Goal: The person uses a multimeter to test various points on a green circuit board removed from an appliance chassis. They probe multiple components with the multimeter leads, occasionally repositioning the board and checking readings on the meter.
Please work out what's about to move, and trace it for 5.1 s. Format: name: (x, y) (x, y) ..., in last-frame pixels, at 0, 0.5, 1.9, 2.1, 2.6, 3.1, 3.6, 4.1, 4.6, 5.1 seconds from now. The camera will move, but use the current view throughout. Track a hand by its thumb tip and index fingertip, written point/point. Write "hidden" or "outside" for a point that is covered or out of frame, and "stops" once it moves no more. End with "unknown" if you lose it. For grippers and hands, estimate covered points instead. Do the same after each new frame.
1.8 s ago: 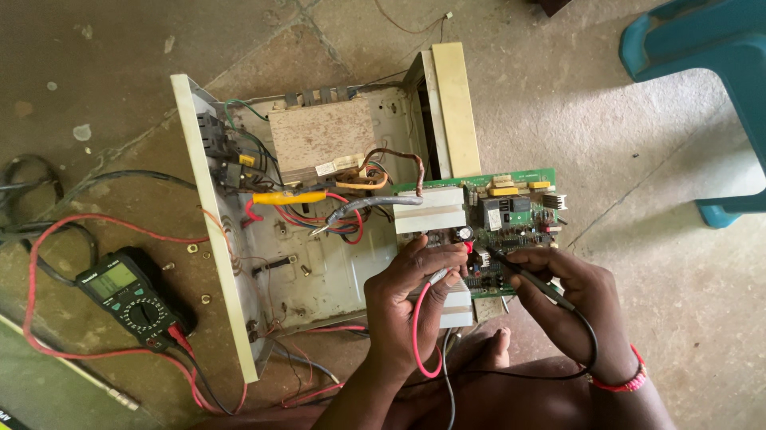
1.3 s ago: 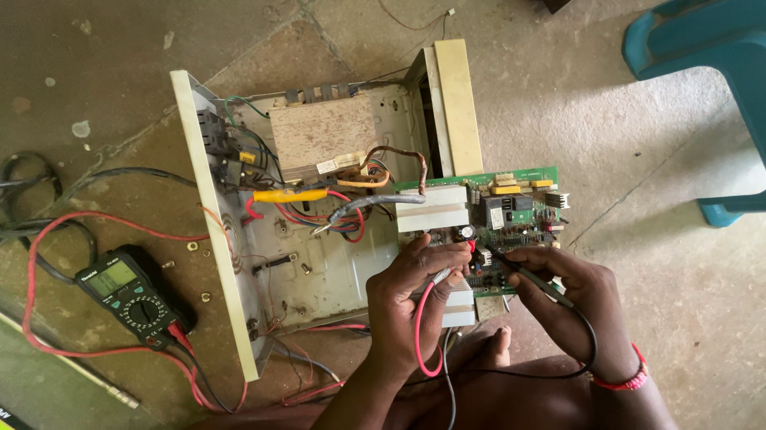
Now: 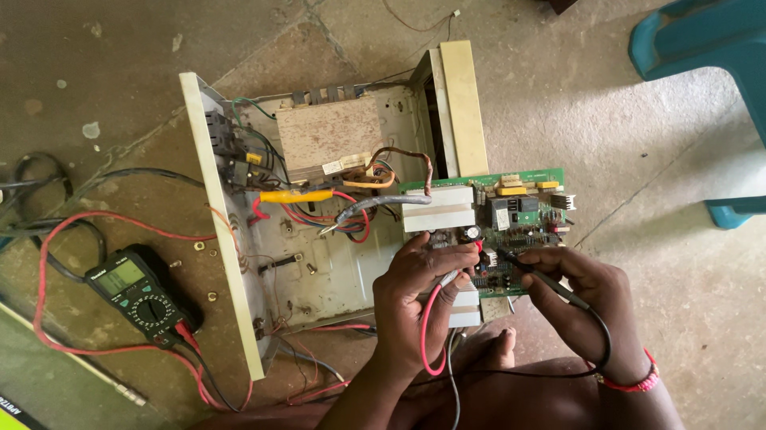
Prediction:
green circuit board with heat sinks: (487, 241) (490, 241) (512, 235) stops
red multimeter probe: (464, 262) (471, 265) (497, 263) (499, 263) (502, 262) (500, 263) (501, 264) (502, 261) stops
black multimeter probe: (536, 275) (538, 277) (549, 291) (551, 290) (551, 294) (550, 295) (551, 295) (560, 282) stops
left hand: (464, 274)/(470, 256) (473, 280)/(479, 262) (488, 285)/(501, 264) (490, 286)/(503, 261) (491, 286)/(504, 261) (492, 285)/(502, 262) (491, 288)/(503, 263) (490, 288)/(508, 260) stops
right hand: (527, 278)/(526, 256) (526, 280)/(525, 256) (535, 292)/(532, 264) (536, 291)/(534, 264) (536, 295)/(535, 267) (536, 295)/(532, 266) (536, 293)/(532, 266) (546, 282)/(545, 253) stops

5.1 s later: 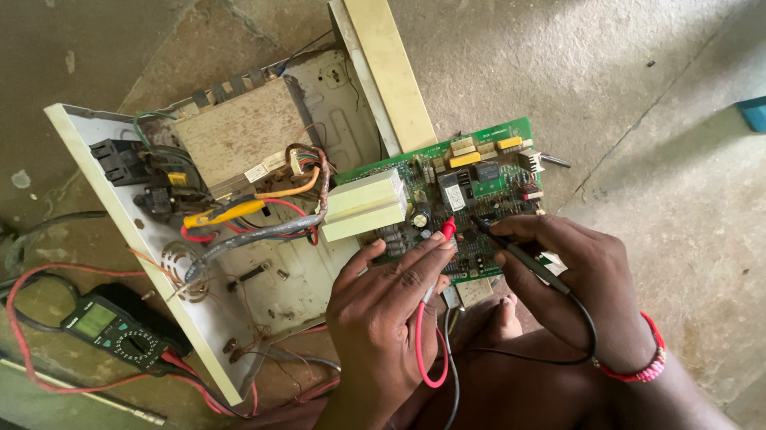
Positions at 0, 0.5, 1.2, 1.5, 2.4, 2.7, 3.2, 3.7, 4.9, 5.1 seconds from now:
green circuit board with heat sinks: (448, 214) (444, 214) (438, 219) (431, 221) (438, 216) (442, 218) (439, 218) (435, 224) (454, 245) (461, 250)
red multimeter probe: (443, 244) (440, 243) (433, 242) (426, 243) (425, 246) (426, 247) (422, 250) (425, 259) (441, 223) (446, 224)
black multimeter probe: (522, 256) (522, 254) (561, 232) (566, 231) (650, 217) (626, 218) (571, 231) (527, 236) (523, 247) (519, 242)
left hand: (433, 283)/(447, 243) (435, 278)/(444, 241) (428, 272)/(431, 238) (427, 273)/(428, 239) (426, 269)/(420, 244) (425, 266)/(420, 243) (418, 272)/(412, 248) (423, 278)/(420, 257) (445, 238)/(445, 215) (448, 236)/(447, 212)
right hand: (505, 256)/(500, 224) (504, 253)/(501, 222) (545, 235)/(549, 206) (552, 236)/(554, 204) (684, 255)/(668, 229) (671, 249)/(646, 226) (572, 249)/(570, 207) (527, 250)/(520, 212) (517, 251)/(508, 221) (515, 246)/(513, 214)

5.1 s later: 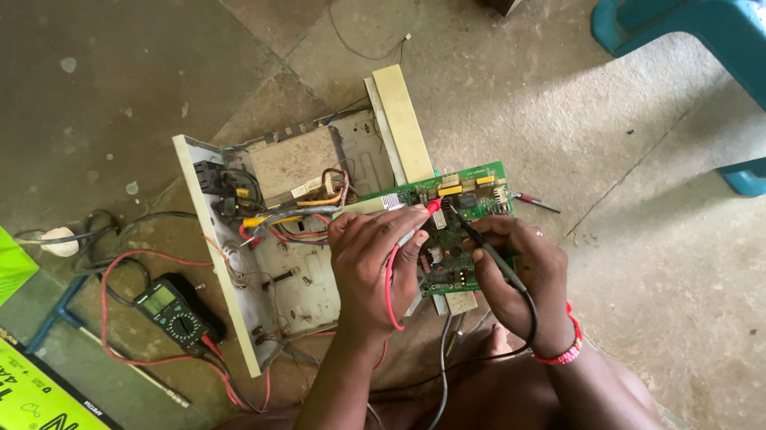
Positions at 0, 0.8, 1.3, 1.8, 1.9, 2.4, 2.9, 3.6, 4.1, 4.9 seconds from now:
red multimeter probe: (423, 219) (417, 220) (414, 222) (416, 221) (415, 221) (419, 229) (420, 230) (431, 225) (453, 226) (487, 222)
black multimeter probe: (485, 246) (478, 245) (485, 247) (482, 250) (481, 250) (486, 253) (486, 255) (534, 237) (532, 232) (533, 230)
left hand: (423, 227)/(423, 210) (421, 231)/(420, 212) (416, 231)/(415, 216) (419, 230)/(418, 215) (419, 231)/(419, 217) (421, 236)/(421, 223) (420, 237)/(424, 222) (423, 241)/(432, 226) (440, 249)/(459, 235) (454, 248)/(494, 232)
right hand: (482, 249)/(480, 224) (474, 248)/(473, 223) (482, 249)/(478, 227) (480, 252)/(477, 232) (480, 253)/(477, 231) (482, 255)/(481, 235) (484, 255)/(481, 235) (545, 248)/(544, 227) (546, 243)/(544, 224) (545, 239)/(540, 219)

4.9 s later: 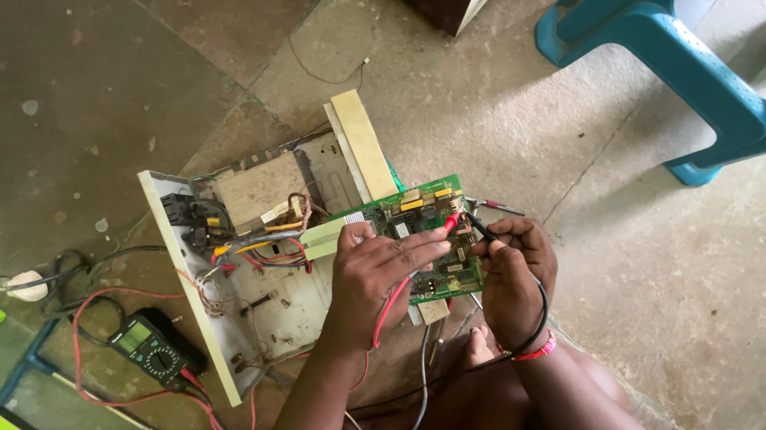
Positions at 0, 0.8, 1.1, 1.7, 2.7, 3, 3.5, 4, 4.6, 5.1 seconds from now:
green circuit board with heat sinks: (405, 247) (403, 243) (404, 243) (402, 249) (397, 266) (401, 264) (420, 264) (420, 263) (403, 263) (400, 264)
red multimeter probe: (439, 234) (429, 232) (430, 232) (429, 244) (292, 373) (342, 364) (337, 357) (321, 348) (324, 329) (324, 329)
black multimeter probe: (490, 238) (493, 238) (492, 238) (495, 234) (492, 229) (498, 221) (489, 225) (481, 226) (479, 221) (476, 218)
left hand: (412, 261)/(445, 243) (413, 254)/(434, 243) (412, 254)/(438, 244) (411, 262)/(429, 252) (254, 366)/(260, 359) (324, 334)/(335, 341) (336, 326)/(347, 331) (333, 329)/(338, 326) (325, 334)/(307, 306) outside
right hand: (502, 245)/(496, 227) (508, 248)/(503, 230) (504, 250)/(500, 230) (506, 247)/(508, 229) (502, 236)/(503, 226) (505, 221)/(507, 216) (479, 221)/(472, 217) (474, 215)/(459, 226) (466, 210)/(449, 219) (465, 206)/(451, 214)

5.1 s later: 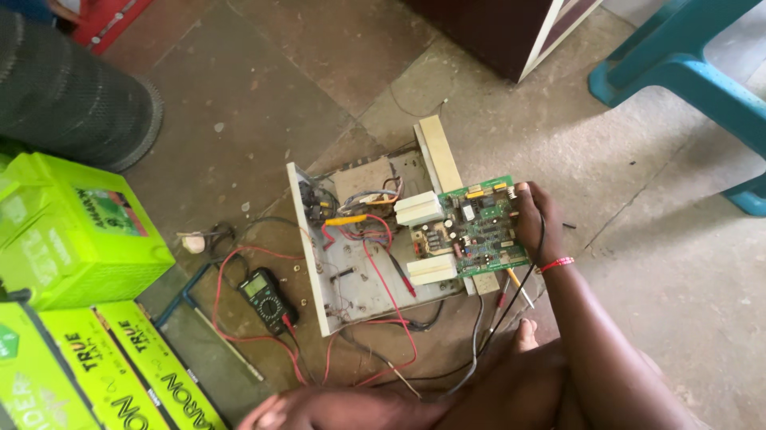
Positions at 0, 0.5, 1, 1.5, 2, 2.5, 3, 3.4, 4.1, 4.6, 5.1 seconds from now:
green circuit board with heat sinks: (464, 233) (472, 228) (478, 231) (465, 233) (467, 252) (460, 293) (350, 383) (324, 359) (376, 347) (280, 357) (177, 376)
black multimeter probe: (530, 197) (538, 195) (539, 198) (530, 199) (547, 219) (551, 253) (511, 270) (478, 243) (444, 259) (525, 216) (547, 230)
left hand: (330, 403)/(329, 384) outside (418, 286)/(402, 261) (425, 253)/(413, 232) (433, 292)/(413, 251) (407, 322)/(421, 277) (317, 357)/(393, 287) (324, 315)/(406, 293) (328, 313)/(437, 324) (298, 315)/(351, 284) (232, 330)/(235, 298)
right hand: (521, 184)/(510, 195) (529, 183)/(517, 190) (528, 189)/(522, 194) (517, 192)/(507, 191) (544, 226)/(523, 206) (552, 256)/(514, 245) (491, 272)/(486, 254) (458, 248)/(450, 233) (426, 266)/(411, 257) (520, 222)/(505, 194) (558, 232)/(541, 216)

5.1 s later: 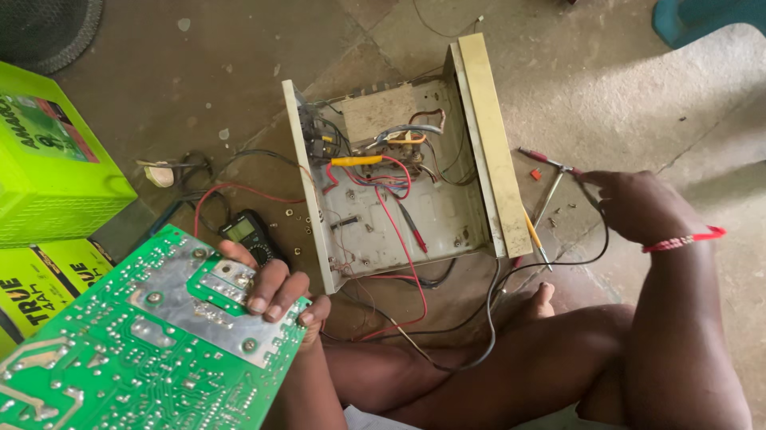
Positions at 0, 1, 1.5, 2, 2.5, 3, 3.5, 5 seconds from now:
green circuit board with heat sinks: (150, 340) (248, 279) (401, 260) (508, 233) (481, 212) (462, 195) (445, 197) (544, 225)
black multimeter probe: (588, 192) (576, 141) stops
left hand: (221, 283)/(227, 245) (289, 251)/(337, 212) (355, 249)/(382, 211) (450, 271)/(445, 228) (412, 241)/(406, 206) (392, 259)/(375, 194) (395, 264)/(372, 192) (540, 344)/(555, 301)
right hand: (601, 195)/(581, 176) (587, 360)/(553, 341) (701, 261)/(659, 246) (636, 160)/(596, 155) (566, 138)/(512, 155) (569, 131)/(509, 143) (530, 158)/(498, 126) (467, 204)/(447, 218)

